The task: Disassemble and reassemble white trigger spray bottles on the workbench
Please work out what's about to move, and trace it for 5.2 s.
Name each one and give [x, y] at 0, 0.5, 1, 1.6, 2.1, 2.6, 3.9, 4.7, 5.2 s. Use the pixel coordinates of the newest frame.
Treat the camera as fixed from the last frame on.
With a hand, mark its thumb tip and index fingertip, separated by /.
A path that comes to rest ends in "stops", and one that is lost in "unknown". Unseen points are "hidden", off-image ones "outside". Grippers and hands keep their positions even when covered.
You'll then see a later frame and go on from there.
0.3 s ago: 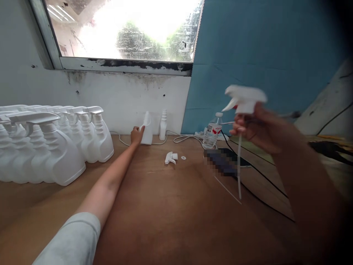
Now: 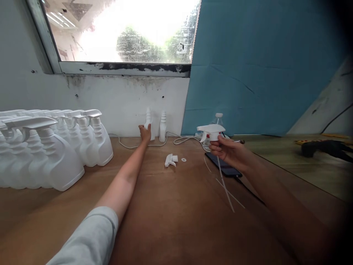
white trigger spray head: [211, 132] [200, 145] [183, 161] [171, 183] [170, 181] [162, 174] [164, 181] [164, 186] [165, 186]
thin translucent dip tube: [223, 180] [234, 194] [238, 205] [233, 200] [229, 197] [221, 179] [222, 187] stops
small clear-handled screwdriver: [237, 142] [226, 148] [207, 156] [194, 169] [202, 162] [209, 154] [190, 198] [193, 179] [194, 179]
left hand: [149, 125]/[145, 126] [157, 129]/[153, 129] [177, 149]/[173, 148] [178, 186]/[174, 171] [175, 182]/[170, 170] [172, 179]/[162, 165] [176, 187]/[165, 177] [177, 204]/[173, 187] [179, 200]/[178, 187]
right hand: [216, 136]/[219, 141] [205, 143]/[211, 150] [189, 154]/[198, 165] [174, 179]/[189, 185] [185, 162]/[200, 169] [198, 149]/[199, 151] [174, 187]/[178, 193] [178, 175]/[177, 183] [168, 183]/[179, 185]

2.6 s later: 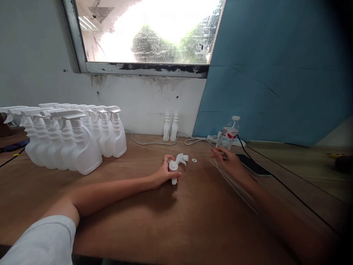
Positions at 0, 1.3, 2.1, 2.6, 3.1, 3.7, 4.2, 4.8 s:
white trigger spray head: [174, 170] [175, 177] [175, 181] [176, 181] [170, 165] [169, 159] stops
small white ring gasket: hidden hidden hidden [180, 179] [197, 158] [198, 165] stops
small clear-handled screwdriver: [223, 155] [201, 194] [206, 177] [207, 177] [225, 168] [217, 162] [213, 164] [217, 160]
left hand: [183, 175]/[173, 162] [187, 184]/[177, 173] [188, 198]/[184, 182] [190, 195]/[189, 183] [183, 171]/[175, 160] [172, 163]/[170, 150] [144, 99]/[138, 97] [121, 111]/[116, 109]
right hand: [211, 149]/[212, 152] [186, 181]/[189, 189] [190, 171]/[189, 179] [180, 178]/[190, 181] [199, 159]/[206, 163] [202, 158]/[204, 159] [199, 160]/[199, 160] [209, 150]/[201, 149]

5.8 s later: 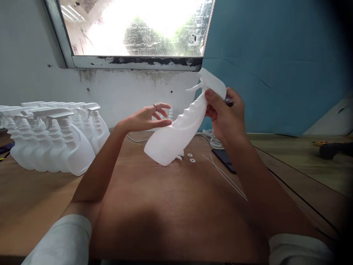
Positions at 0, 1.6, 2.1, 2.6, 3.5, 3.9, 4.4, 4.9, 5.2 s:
white plastic bottle body: [173, 138] [145, 123] [157, 121] stops
white trigger spray head: [210, 82] hidden hidden hidden [174, 168] [171, 169] [164, 170] stops
thin translucent dip tube: hidden hidden hidden hidden hidden hidden [215, 195] [224, 210] [224, 210]
small clear-handled screwdriver: [228, 102] hidden hidden hidden [191, 165] [192, 166] [211, 151] [199, 171] [196, 179]
left hand: [169, 125]/[172, 110] [143, 121]/[140, 121] [158, 123]/[152, 121] [156, 118]/[154, 118] [177, 165]/[178, 164] [176, 166]/[174, 169] [169, 158]/[168, 166] stops

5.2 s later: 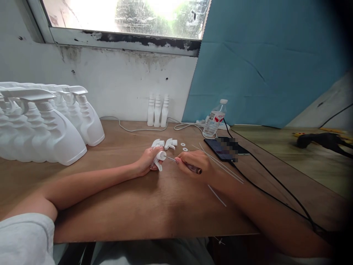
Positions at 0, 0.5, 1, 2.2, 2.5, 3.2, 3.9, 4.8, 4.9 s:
white trigger spray head: [160, 159] [160, 161] [158, 158] [157, 158] [157, 158] [158, 157] [159, 157] [140, 135] [141, 136]
thin translucent dip tube: [213, 192] [213, 192] [213, 192] [213, 192] [213, 192] [213, 192] [213, 192] [213, 179] [214, 179]
small white ring gasket: hidden hidden hidden [159, 155] [161, 155] [181, 145] stops
small clear-handled screwdriver: [189, 166] [189, 165] [187, 156] [178, 177] [182, 179] [195, 143] [198, 151] [203, 149] [202, 151]
left hand: [165, 147]/[162, 155] [165, 149]/[162, 155] [163, 147]/[160, 155] [161, 145]/[159, 153] [162, 145]/[160, 153] [162, 146]/[161, 153] [162, 146]/[162, 153] [144, 129]/[143, 132] [144, 131]/[142, 134]
right hand: [177, 159]/[185, 169] [176, 158]/[186, 167] [179, 148]/[174, 156] [166, 170]/[158, 163] [167, 170]/[159, 165] [186, 137]/[182, 145] [188, 142]/[196, 158] [201, 159]/[211, 162] [203, 162]/[211, 163]

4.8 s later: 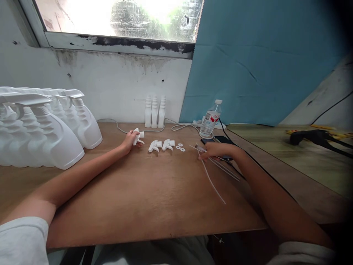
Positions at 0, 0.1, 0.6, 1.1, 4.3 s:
white trigger spray head: [138, 137] [138, 138] [144, 145] stops
thin translucent dip tube: [209, 177] [209, 177] [217, 166] [216, 162] hidden
small clear-handled screwdriver: [200, 149] [199, 151] [195, 149] [198, 144] [164, 159]
left hand: [141, 131]/[140, 134] [142, 133]/[140, 135] [147, 141]/[144, 143] [147, 141]/[145, 143] unknown
right hand: [197, 159]/[208, 161] [200, 162]/[208, 163] [198, 156]/[202, 156] [200, 151]/[202, 151] [170, 157]/[165, 157]

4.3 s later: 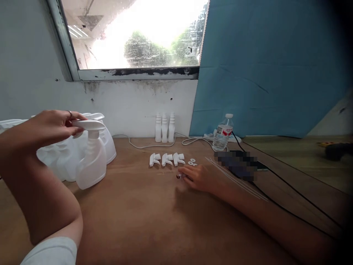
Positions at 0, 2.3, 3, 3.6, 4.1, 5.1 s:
white trigger spray head: hidden [298, 104] [278, 96] [179, 164] [168, 180] [167, 176]
thin translucent dip tube: hidden [229, 117] [240, 121] [223, 157] [212, 182] [234, 181]
small clear-handled screwdriver: [177, 175] [332, 102] [307, 100] [194, 168] [181, 195] [208, 157]
right hand: [182, 174]/[178, 173] [270, 114]/[272, 99] [264, 114]/[274, 96] [195, 166]/[185, 161] [178, 186]/[182, 187] [206, 159]/[210, 166]

